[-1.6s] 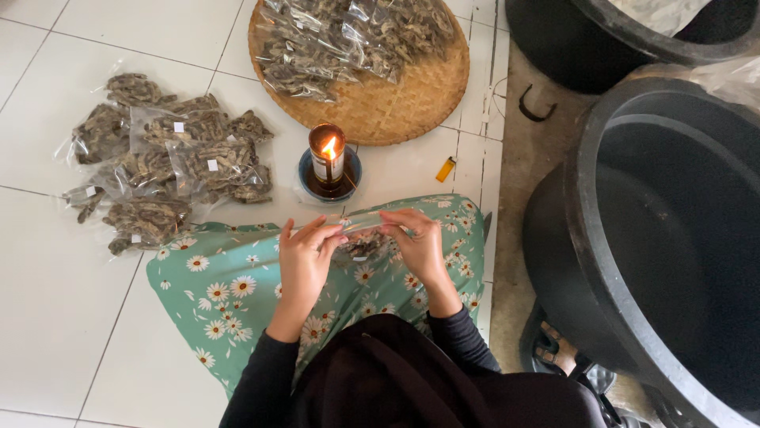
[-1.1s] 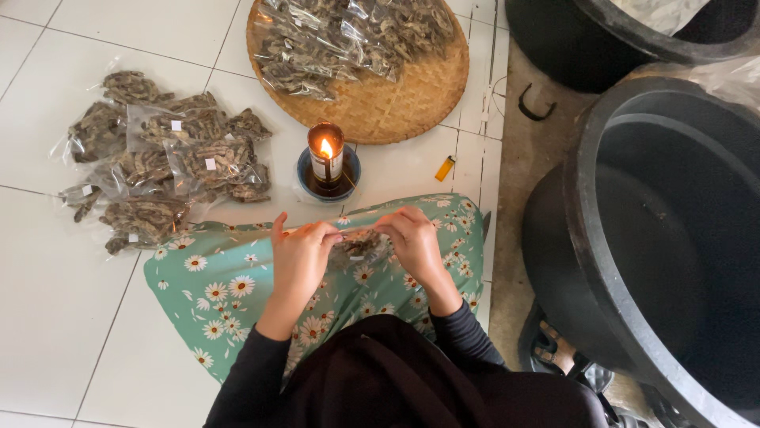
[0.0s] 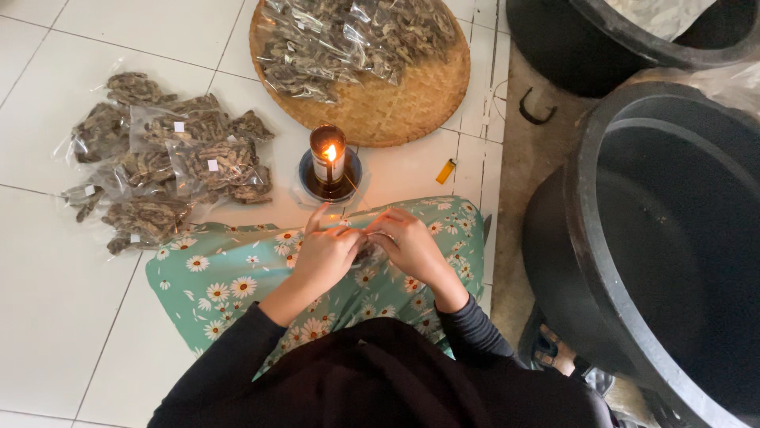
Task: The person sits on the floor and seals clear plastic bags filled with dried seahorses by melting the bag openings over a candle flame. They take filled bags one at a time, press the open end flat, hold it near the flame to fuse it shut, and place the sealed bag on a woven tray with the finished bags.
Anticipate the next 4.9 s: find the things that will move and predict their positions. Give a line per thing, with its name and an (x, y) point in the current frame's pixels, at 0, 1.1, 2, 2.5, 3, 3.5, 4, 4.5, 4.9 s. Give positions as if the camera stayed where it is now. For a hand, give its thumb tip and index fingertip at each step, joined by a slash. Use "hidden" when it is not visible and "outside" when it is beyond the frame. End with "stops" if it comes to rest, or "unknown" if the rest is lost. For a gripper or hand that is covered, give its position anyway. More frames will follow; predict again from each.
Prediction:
clear plastic bag of dried seahorses with a white label: (363, 250) (366, 241) (356, 240) (343, 232) (341, 222) stops
left hand: (356, 243)/(361, 238) (297, 235)/(302, 232) (350, 213)/(348, 212) (328, 196)/(326, 197) (319, 180)/(320, 184) stops
right hand: (372, 237)/(370, 232) (395, 217)/(395, 215) (378, 197)/(368, 202) (353, 191)/(344, 192) (344, 173)/(343, 178) (344, 171)/(341, 174) stops

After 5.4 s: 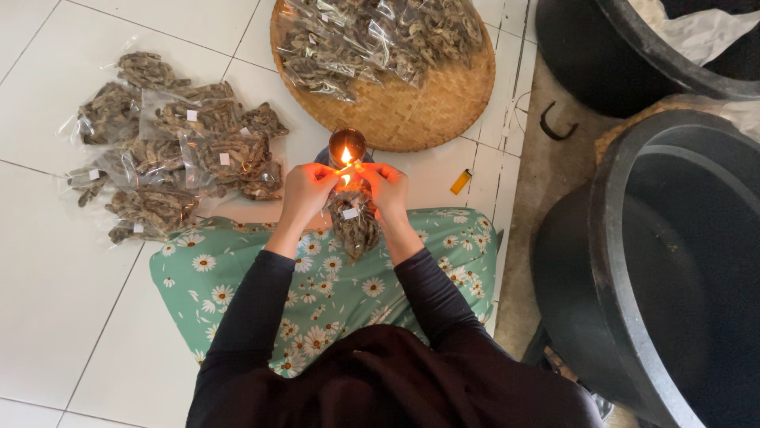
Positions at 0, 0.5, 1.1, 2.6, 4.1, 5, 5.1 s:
left hand: (336, 175)/(336, 177) (337, 173)/(336, 176) (333, 173)/(333, 177) (332, 171)/(329, 167) (306, 191)/(301, 181) (320, 178)/(311, 166) (322, 176)/(312, 164)
right hand: (364, 167)/(362, 170) (368, 164)/(367, 164) (372, 161)/(371, 163) (382, 157)/(382, 160) (358, 165)/(355, 169) (374, 157)/(373, 163) (376, 156)/(375, 163)

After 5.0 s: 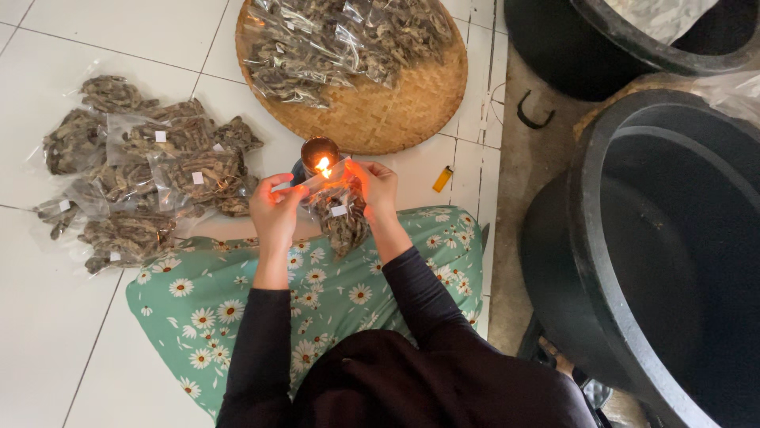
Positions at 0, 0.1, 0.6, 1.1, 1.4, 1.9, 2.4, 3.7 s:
clear plastic bag of dried seahorses with a white label: (338, 212) (339, 211) (343, 209) (345, 207) (348, 206) (352, 206) (358, 206) (365, 203)
left hand: (299, 188)/(289, 177) (301, 186)/(290, 174) (305, 181)/(293, 170) (308, 179)/(290, 169) (311, 179)/(293, 170) (312, 182)/(291, 174) (317, 183)/(293, 180) (328, 180)/(299, 179)
right hand: (353, 162)/(353, 167) (354, 160)/(354, 167) (360, 159)/(359, 164) (365, 158)/(364, 161) (368, 158)/(367, 161) (371, 157)/(371, 161) (377, 157)/(377, 159) (388, 157)/(388, 158)

